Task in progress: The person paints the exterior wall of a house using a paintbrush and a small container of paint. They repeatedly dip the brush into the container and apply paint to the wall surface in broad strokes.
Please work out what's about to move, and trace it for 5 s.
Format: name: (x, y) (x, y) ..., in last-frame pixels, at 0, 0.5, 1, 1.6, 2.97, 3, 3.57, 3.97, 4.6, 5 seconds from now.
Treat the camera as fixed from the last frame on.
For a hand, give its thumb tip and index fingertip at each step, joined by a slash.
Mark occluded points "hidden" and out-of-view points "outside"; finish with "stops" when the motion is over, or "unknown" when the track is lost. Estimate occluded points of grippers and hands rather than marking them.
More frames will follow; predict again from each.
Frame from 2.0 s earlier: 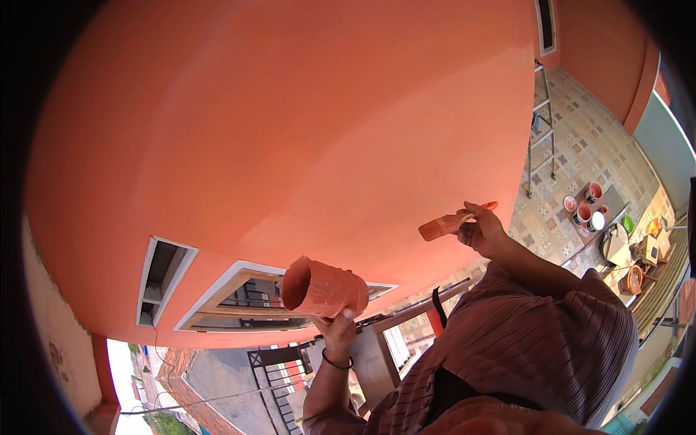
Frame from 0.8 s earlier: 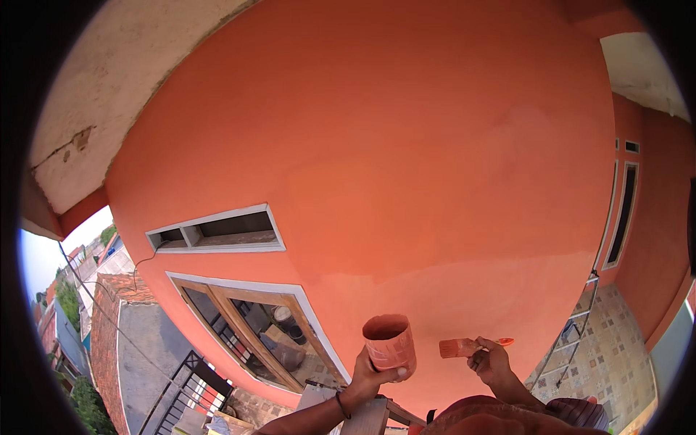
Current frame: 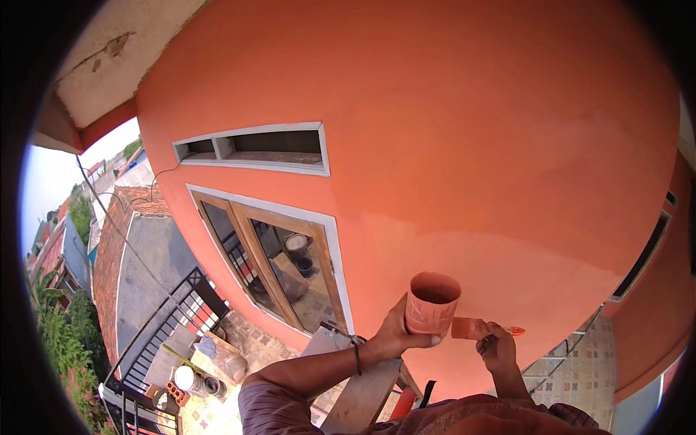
small paint container: (432, 304) (435, 304) (429, 303) (422, 305) (410, 307) (410, 308) (409, 304) (404, 303) (432, 302) (435, 300)
paintbrush with orange-tipped handle: (486, 330) (503, 315) (512, 310) (510, 313) (527, 294) (522, 298) (502, 331) (487, 345) (466, 359) (456, 364)
left hand: (438, 337)/(430, 294) (439, 337)/(432, 293) (436, 336)/(428, 294) (429, 340)/(426, 297) (417, 341)/(415, 304) (418, 341)/(416, 304) (412, 336)/(410, 298) (412, 338)/(404, 295) (437, 344)/(428, 291) (439, 341)/(433, 293)
right hand: (491, 324)/(491, 323) (511, 310)/(509, 311) (523, 305)/(519, 305) (520, 310)/(519, 309) (528, 291)/(531, 287) (524, 294)/(526, 291) (501, 326)/(499, 326) (480, 345)/(481, 348) (460, 360)/(456, 356) (449, 367)/(450, 365)

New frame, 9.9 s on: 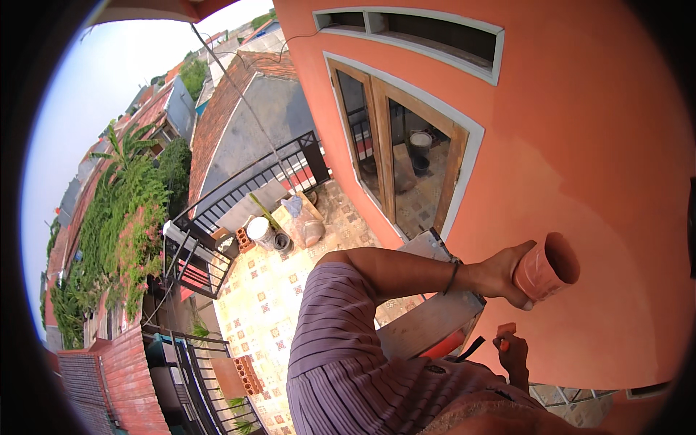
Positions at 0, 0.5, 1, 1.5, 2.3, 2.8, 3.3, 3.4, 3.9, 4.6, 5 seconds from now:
small paint container: (546, 268) (546, 268) (546, 268) (548, 268) (545, 270) (542, 270) (543, 273) (544, 274) (550, 281) stops
paintbrush with orange-tipped handle: (506, 337) (504, 337) (506, 337) (508, 336) (515, 334) (520, 330) (571, 317) (589, 302) (653, 128) (580, 11) (570, 14)
right hand: (494, 341)/(499, 341) (494, 341)/(498, 340) (495, 341)/(500, 340) (498, 336)/(501, 335) (516, 329)/(514, 329) (515, 330)/(521, 321) (578, 315)/(576, 309) (594, 308)/(595, 301) (651, 127)/(657, 117) outside/(542, 2) outside

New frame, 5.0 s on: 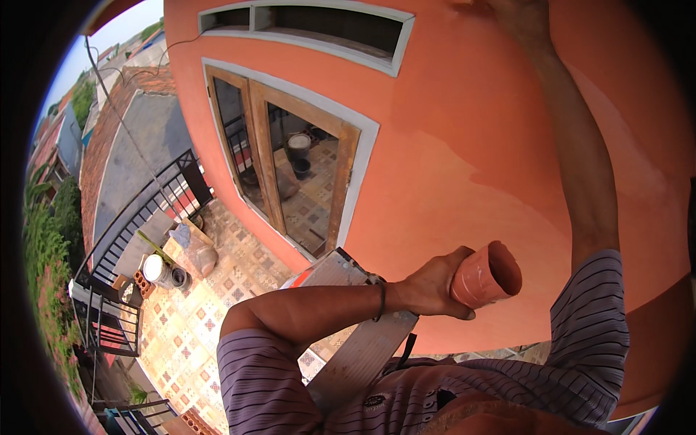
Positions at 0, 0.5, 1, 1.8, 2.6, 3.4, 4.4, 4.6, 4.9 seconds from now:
small paint container: (486, 275) (481, 272) (478, 269) (487, 273) (490, 266) (459, 261) (446, 254) stops
paintbrush with orange-tipped handle: (504, 4) (486, 7) (588, 172) (437, 304) (437, 310) (482, 293) (683, 293) hidden hidden
left hand: (470, 316)/(477, 259) (469, 313)/(473, 257) (466, 310)/(470, 256) (472, 315)/(480, 258) (475, 309)/(478, 260) (455, 304)/(462, 251) (442, 291)/(447, 249) stops
right hand: outside (480, 3)/(480, 1) (578, 166)/(585, 160) (439, 295)/(442, 294) (424, 313)/(429, 303) (479, 289)/(480, 288) (684, 285)/(687, 286) unknown

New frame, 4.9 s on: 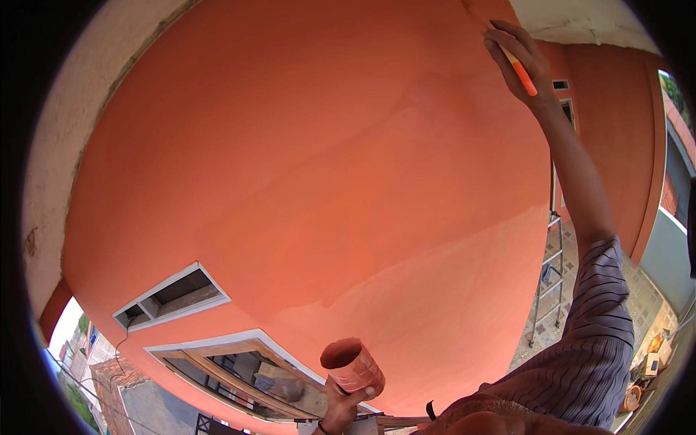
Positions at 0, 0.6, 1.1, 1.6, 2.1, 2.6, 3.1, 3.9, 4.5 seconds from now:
paintbrush with orange-tipped handle: (505, 52) hidden hidden outside (518, 9) hidden hidden hidden (531, 36)
left hand: (372, 390)/(353, 360) (374, 389)/(358, 360) (374, 389)/(363, 369) (375, 390)/(364, 369) (375, 389)/(362, 364) (370, 390)/(358, 366) (365, 390)/(354, 369) (360, 389)/(347, 366) (358, 390)/(344, 366)
right hand: (490, 41)/(487, 34) outside outside outside (500, 1)/outside (512, 2)/outside outside outside (512, 29)/(514, 30)

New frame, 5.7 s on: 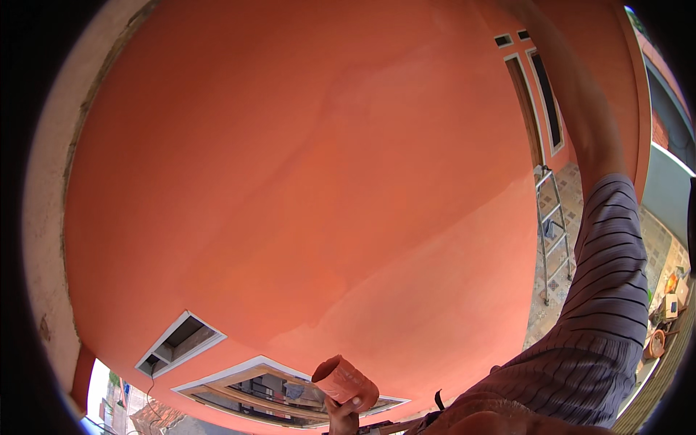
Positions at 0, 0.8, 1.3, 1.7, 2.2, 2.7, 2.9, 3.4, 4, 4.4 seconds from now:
paintbrush with orange-tipped handle: hidden hidden hidden (515, 47) (486, 29) (452, 12) (436, 6) (452, 16) (470, 31) (452, 10)
right hand: outside outside outside (512, 47)/(514, 43) outside outside outside outside (463, 36)/(465, 31) (456, 17)/(457, 7)

